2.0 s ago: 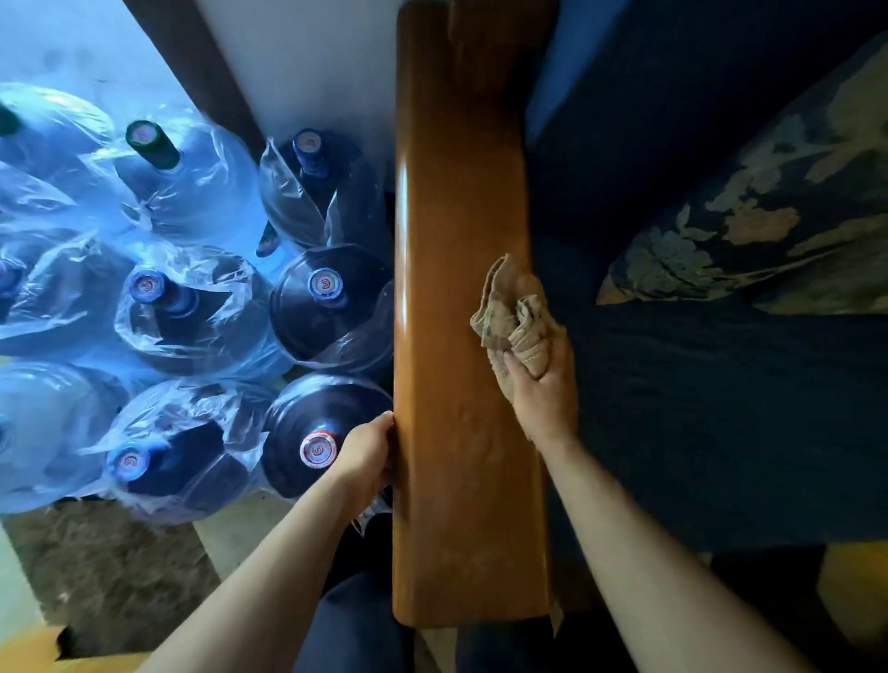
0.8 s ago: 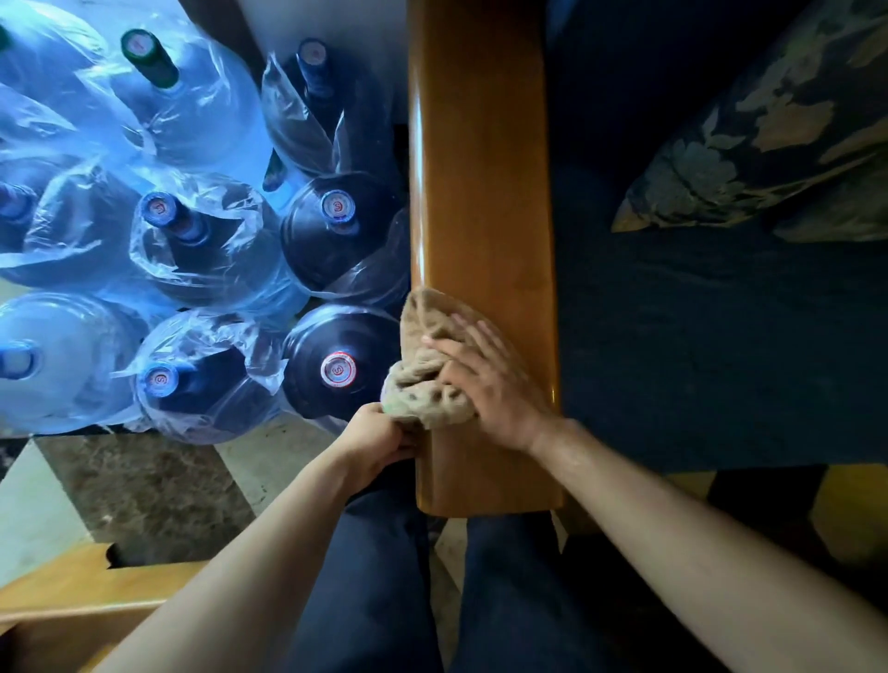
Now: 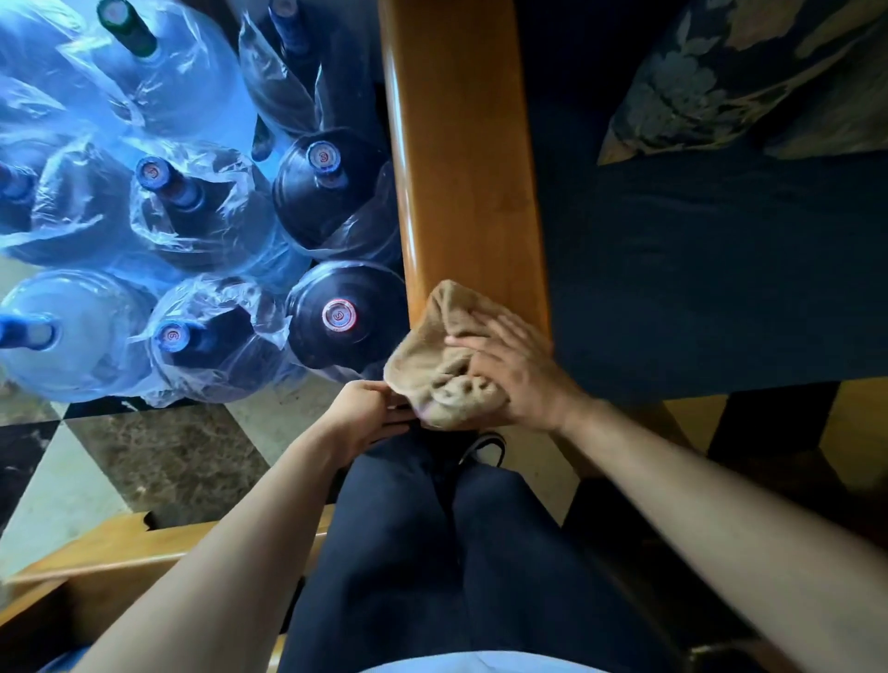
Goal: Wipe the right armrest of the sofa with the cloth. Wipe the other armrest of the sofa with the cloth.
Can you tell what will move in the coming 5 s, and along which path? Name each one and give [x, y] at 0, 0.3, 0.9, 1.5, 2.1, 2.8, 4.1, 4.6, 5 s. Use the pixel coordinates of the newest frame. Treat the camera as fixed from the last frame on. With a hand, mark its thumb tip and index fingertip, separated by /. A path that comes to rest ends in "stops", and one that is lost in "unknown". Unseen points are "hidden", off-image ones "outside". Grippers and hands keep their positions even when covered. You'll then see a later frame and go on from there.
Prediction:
beige cleaning cloth: [444, 358] [517, 350] [565, 408] [812, 525] outside outside outside outside outside
left hand: [391, 407]/[420, 402] [403, 396]/[419, 393] [431, 392]/[432, 408] [721, 404]/[694, 414] outside outside outside outside unknown
right hand: [466, 402]/[467, 371] [491, 391]/[524, 368] [589, 439]/[597, 411] [815, 514]/[856, 523] outside outside outside outside unknown

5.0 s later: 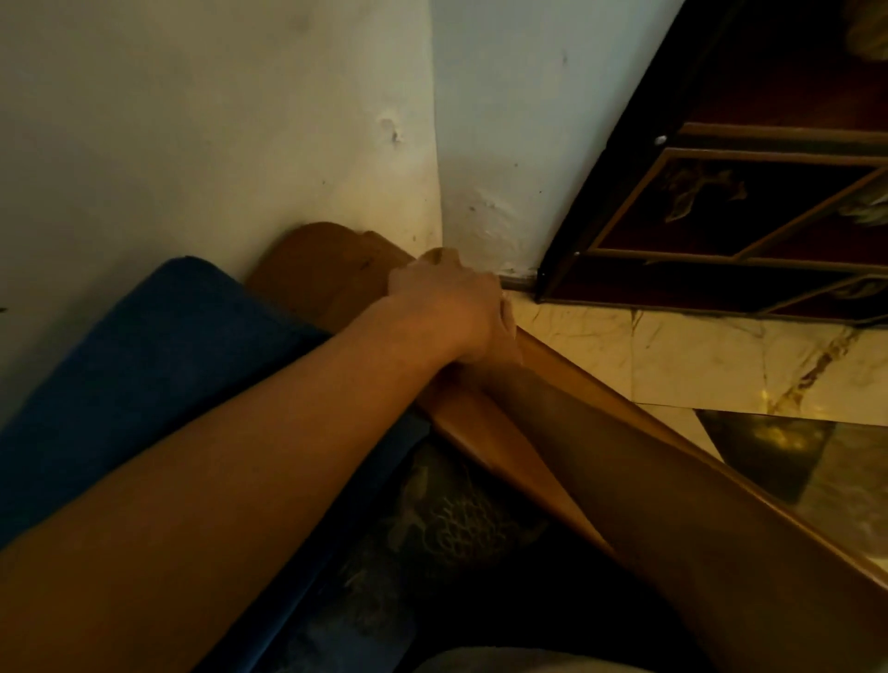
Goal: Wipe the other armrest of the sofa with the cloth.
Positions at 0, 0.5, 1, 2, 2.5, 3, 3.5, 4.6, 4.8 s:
beige cleaning cloth: [534, 310] [517, 302] [530, 325] [556, 433] [573, 403] [638, 397] [660, 471] [694, 545] [737, 573]

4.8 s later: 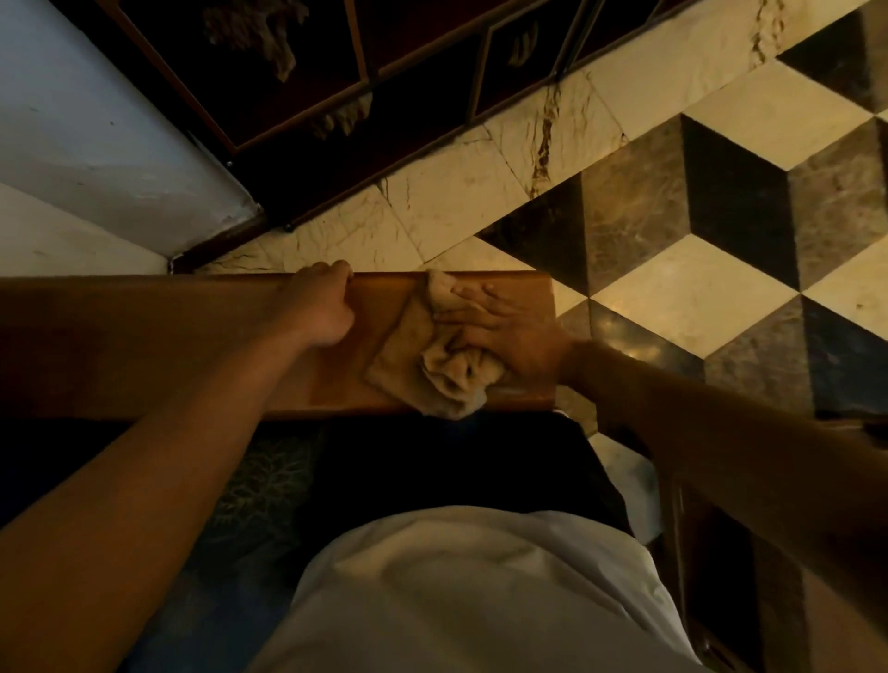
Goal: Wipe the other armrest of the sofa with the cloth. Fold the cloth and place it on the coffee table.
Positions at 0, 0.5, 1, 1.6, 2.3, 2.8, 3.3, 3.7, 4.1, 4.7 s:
beige cleaning cloth: [434, 352] [427, 323] [460, 284] [467, 366] [296, 349] [504, 254] [693, 350] outside outside outside
left hand: [343, 304]/[350, 272] [387, 328]/[379, 331] [418, 339]/[395, 287] [393, 325]/[396, 286] [235, 377]/[218, 352] [457, 360]/[450, 335] [655, 315]/[633, 297] outside outside outside
right hand: [474, 383]/[442, 337] [452, 379]/[429, 328] [486, 314]/[486, 259] [495, 413]/[481, 355] [346, 403]/[315, 345] [500, 252]/[513, 234] [738, 312]/[708, 319] outside outside outside

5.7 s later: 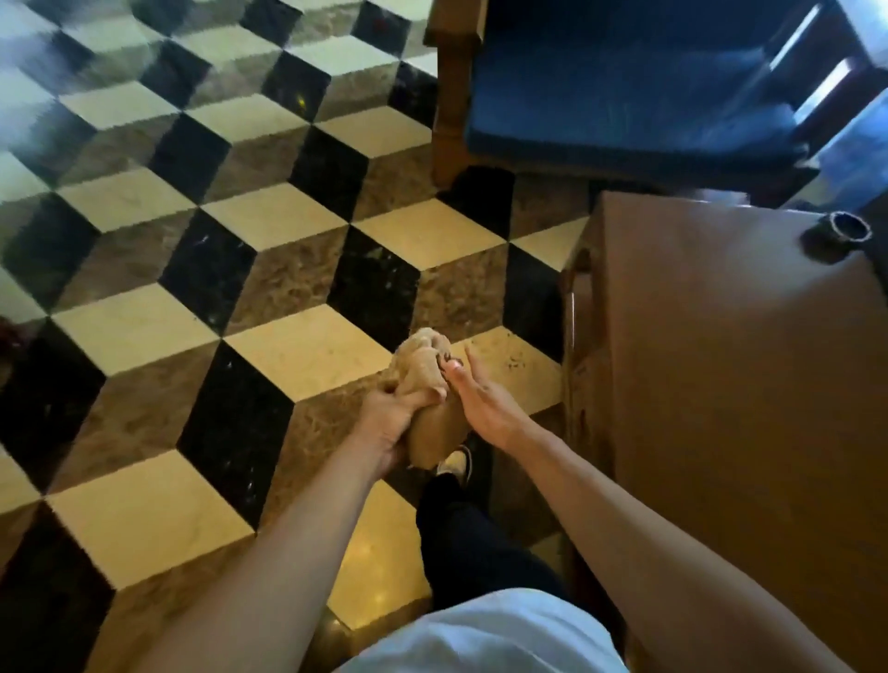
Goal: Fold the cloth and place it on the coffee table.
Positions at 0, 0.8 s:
beige cleaning cloth: [427, 393] [589, 187]
left hand: [449, 378]/[431, 372] [587, 170]/[584, 170]
right hand: [461, 350]/[472, 338] [612, 189]/[608, 208]

